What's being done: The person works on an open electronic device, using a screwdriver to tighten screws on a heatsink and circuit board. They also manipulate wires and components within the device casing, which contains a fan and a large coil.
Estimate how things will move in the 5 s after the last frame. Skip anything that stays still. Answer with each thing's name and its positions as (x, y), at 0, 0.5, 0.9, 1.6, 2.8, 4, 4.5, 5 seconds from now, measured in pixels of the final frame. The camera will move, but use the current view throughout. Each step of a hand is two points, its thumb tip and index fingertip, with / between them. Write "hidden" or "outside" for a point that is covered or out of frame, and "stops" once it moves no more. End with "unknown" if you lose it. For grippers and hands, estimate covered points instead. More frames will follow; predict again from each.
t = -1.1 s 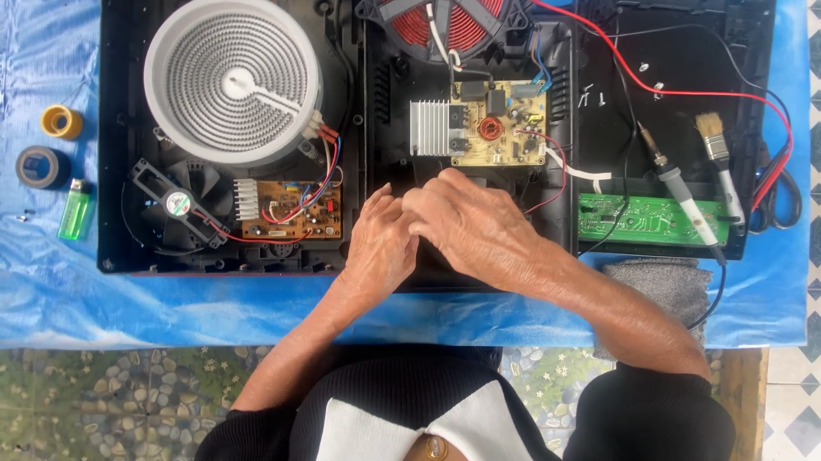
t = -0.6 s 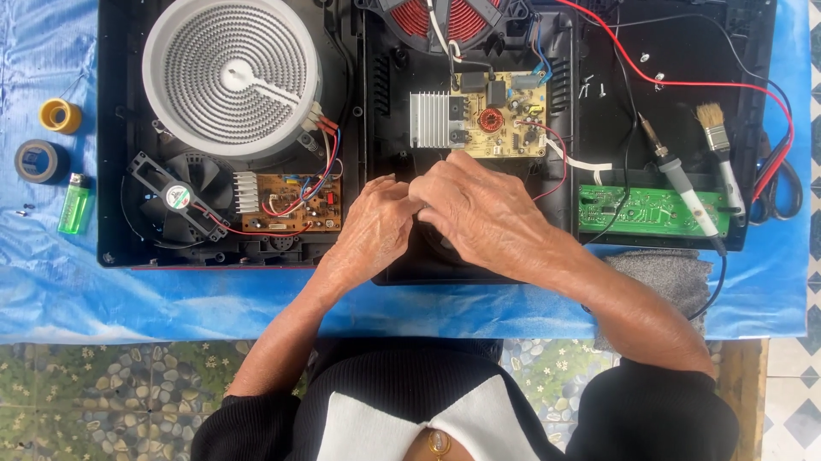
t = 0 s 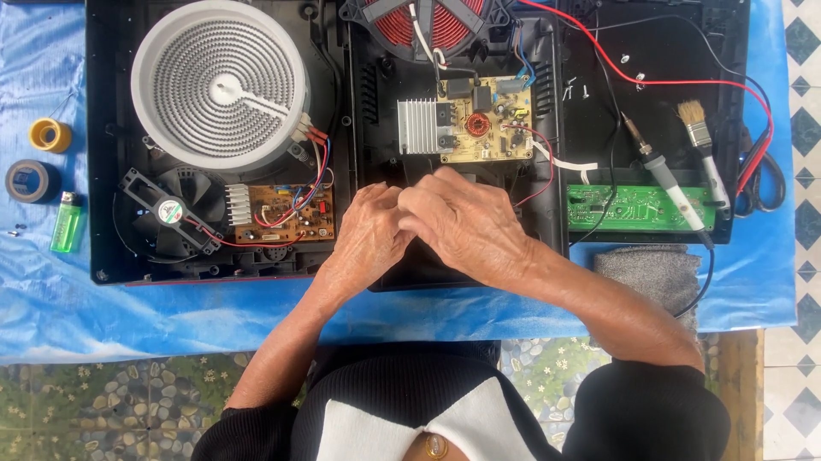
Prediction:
screwdriver with round gold-coloured handle end: hidden (414, 217) (419, 216) (428, 212) hidden hidden (430, 218) (432, 212)
left hand: (414, 220)/(407, 228) (414, 217)/(406, 225) (417, 216)/(411, 224) (427, 213)/(416, 222) (431, 215)/(420, 223) (434, 222)/(422, 225) (433, 221)/(427, 223) (429, 220)/(427, 218)
right hand: (408, 215)/(402, 202) (400, 219)/(401, 200) (407, 223)/(399, 202) (404, 219)/(412, 201) (430, 223)/(403, 220) (414, 235)/(395, 221) (407, 231)/(404, 212) (414, 222)/(412, 210)

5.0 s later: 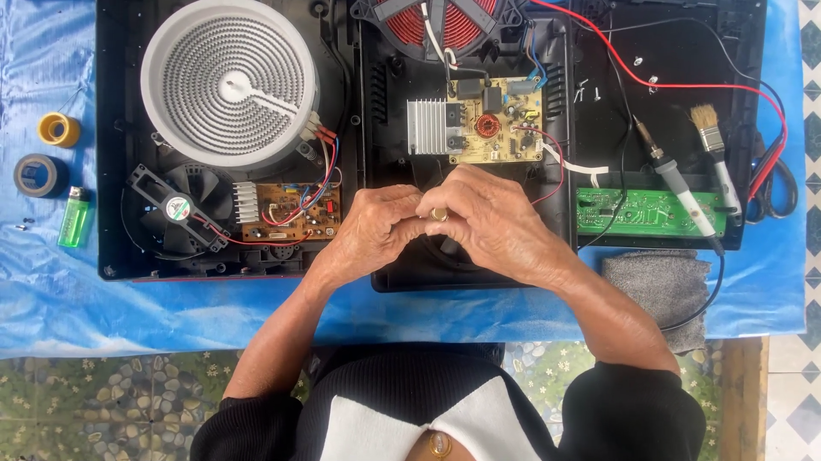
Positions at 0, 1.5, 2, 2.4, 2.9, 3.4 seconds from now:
left hand: (436, 222)/(433, 220) (441, 223)/(436, 223) (438, 225)/(424, 236) (437, 222)/(420, 237) (436, 227)/(435, 231) (434, 227)/(430, 236)

